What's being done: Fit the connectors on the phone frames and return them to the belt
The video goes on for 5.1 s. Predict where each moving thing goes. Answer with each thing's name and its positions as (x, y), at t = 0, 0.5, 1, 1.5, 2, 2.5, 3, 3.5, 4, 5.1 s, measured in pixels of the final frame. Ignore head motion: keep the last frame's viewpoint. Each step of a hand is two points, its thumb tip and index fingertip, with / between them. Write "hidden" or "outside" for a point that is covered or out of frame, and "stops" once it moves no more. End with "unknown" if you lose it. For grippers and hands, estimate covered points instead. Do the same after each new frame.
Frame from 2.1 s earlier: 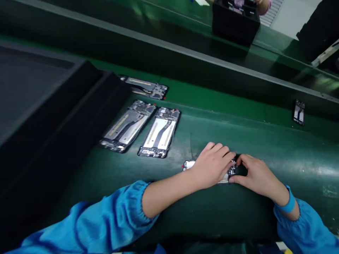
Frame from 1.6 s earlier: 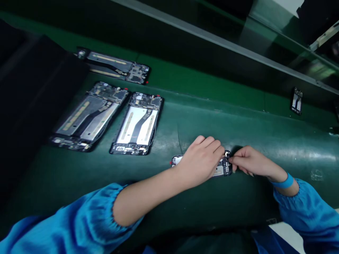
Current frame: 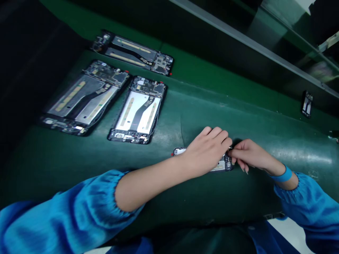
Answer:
open phone frame: (203, 159) (204, 159) (204, 159) (204, 160) (204, 160) (204, 159) (204, 159) (206, 162) (207, 163) (208, 164)
thin metal tweezers: hidden hidden (246, 151) (242, 150) (241, 147) (235, 144) stops
left hand: (221, 146)/(223, 148) (226, 145)/(226, 143) (222, 172)/(230, 151) (222, 172)/(229, 151) (222, 171)/(228, 152) (222, 170)/(224, 155) (222, 171)/(224, 155) (189, 145)/(194, 152) (194, 147)/(195, 152) (194, 148)/(196, 154)
right hand: (230, 155)/(234, 164) (235, 151)/(235, 162) (240, 151)/(241, 162) (236, 149)/(235, 156) (236, 144)/(237, 154) (227, 151)/(235, 162) (228, 151)/(233, 163) stops

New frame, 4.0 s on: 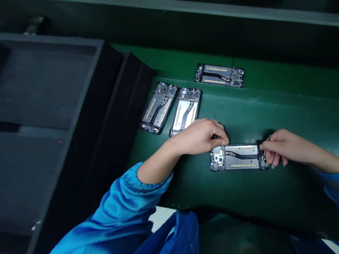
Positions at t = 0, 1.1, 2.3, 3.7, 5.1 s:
open phone frame: (239, 157) (241, 159) (246, 162) (273, 164) outside
open phone frame: (220, 75) (220, 75) (220, 75) (220, 75) (278, 79)
left hand: (226, 142)/(228, 146) (226, 143)/(228, 148) (252, 140)/(251, 143) (258, 146)/(259, 149) (259, 86)/(254, 67)
right hand: (258, 150)/(266, 161) (260, 149)/(265, 160) (259, 146)/(263, 159) (267, 143)/(266, 151) outside

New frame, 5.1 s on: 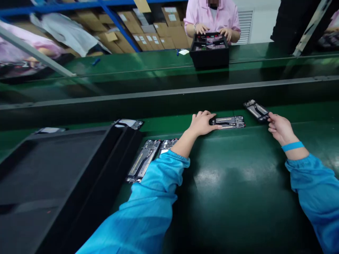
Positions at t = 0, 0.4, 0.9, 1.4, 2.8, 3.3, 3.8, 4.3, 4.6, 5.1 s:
open phone frame: (227, 122) (225, 117) (220, 168) (216, 183) (214, 183) (214, 186) (212, 185) (213, 185) stops
left hand: (222, 127)/(217, 115) (220, 118)/(215, 118) (225, 166)/(222, 152) (228, 169)/(228, 168) (226, 172)/(226, 178) (226, 167)/(228, 171) (228, 172)/(230, 165) (228, 196)/(231, 172) stops
right hand: (267, 113)/(273, 118) (263, 115)/(265, 115) (254, 121)/(252, 126) (234, 183)/(244, 179) (236, 172)/(240, 180) (236, 173)/(240, 180) (235, 162)/(238, 172) (237, 164)/(238, 172) (234, 166)/(234, 172) (237, 158)/(244, 171)

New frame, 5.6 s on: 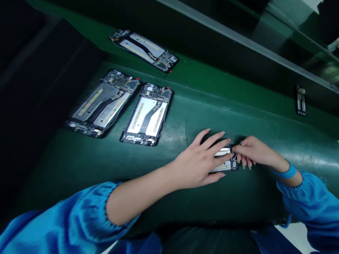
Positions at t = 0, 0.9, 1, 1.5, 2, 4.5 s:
open phone frame: (210, 160) (209, 163) (210, 163) (210, 163) (221, 165) (285, 93)
open phone frame: (144, 51) (144, 51) (144, 51) (144, 51) (144, 51) (216, 171)
left hand: (224, 175)/(232, 158) (195, 145)/(199, 153) (196, 145)/(201, 153) (224, 141)/(227, 148) (225, 149)/(222, 148) (226, 154)/(220, 141)
right hand: (234, 151)/(239, 162) (233, 153)/(238, 164) (232, 153)/(238, 164) (232, 152)/(236, 162) (256, 137)/(244, 135) (236, 151)/(240, 154)

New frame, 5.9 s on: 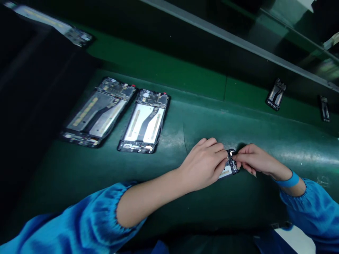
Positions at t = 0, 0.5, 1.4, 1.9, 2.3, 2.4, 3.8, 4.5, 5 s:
thin metal tweezers: hidden hidden hidden hidden hidden hidden (244, 143) (237, 148) hidden
left hand: (229, 161)/(225, 165) (227, 163)/(227, 158) (228, 155)/(224, 159) (228, 150)/(226, 154) (228, 148)/(230, 148) (226, 151)/(232, 145) (225, 173)/(228, 154) (226, 173)/(228, 157) (199, 154)/(201, 160)
right hand: (233, 160)/(240, 170) (233, 161)/(238, 170) (234, 156)/(238, 167) (233, 156)/(238, 167) (238, 154)/(242, 165) (251, 151)/(241, 156) (241, 141)/(244, 154) (235, 156)/(240, 165) (235, 156)/(238, 167)

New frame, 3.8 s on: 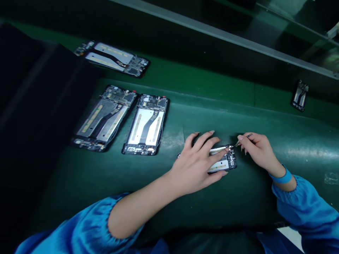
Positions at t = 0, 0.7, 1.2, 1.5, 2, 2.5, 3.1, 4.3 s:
open phone frame: (208, 161) (210, 163) (212, 166) (211, 165) (212, 165) (212, 165) (212, 165) (225, 167)
thin metal tweezers: (242, 140) (236, 145) hidden hidden hidden hidden hidden hidden
left hand: (224, 171)/(227, 151) (224, 170)/(227, 154) (196, 152)/(200, 158) (197, 152)/(200, 158) (197, 152)/(200, 158) (198, 152)/(200, 158) (215, 147)/(220, 155) (229, 150)/(225, 154)
right hand: (239, 138)/(242, 150) (235, 153)/(239, 162) (234, 153)/(238, 164) (233, 155)/(238, 164) (233, 155)/(237, 164) (233, 155)/(237, 164) (233, 154)/(238, 163) (235, 148)/(239, 156)

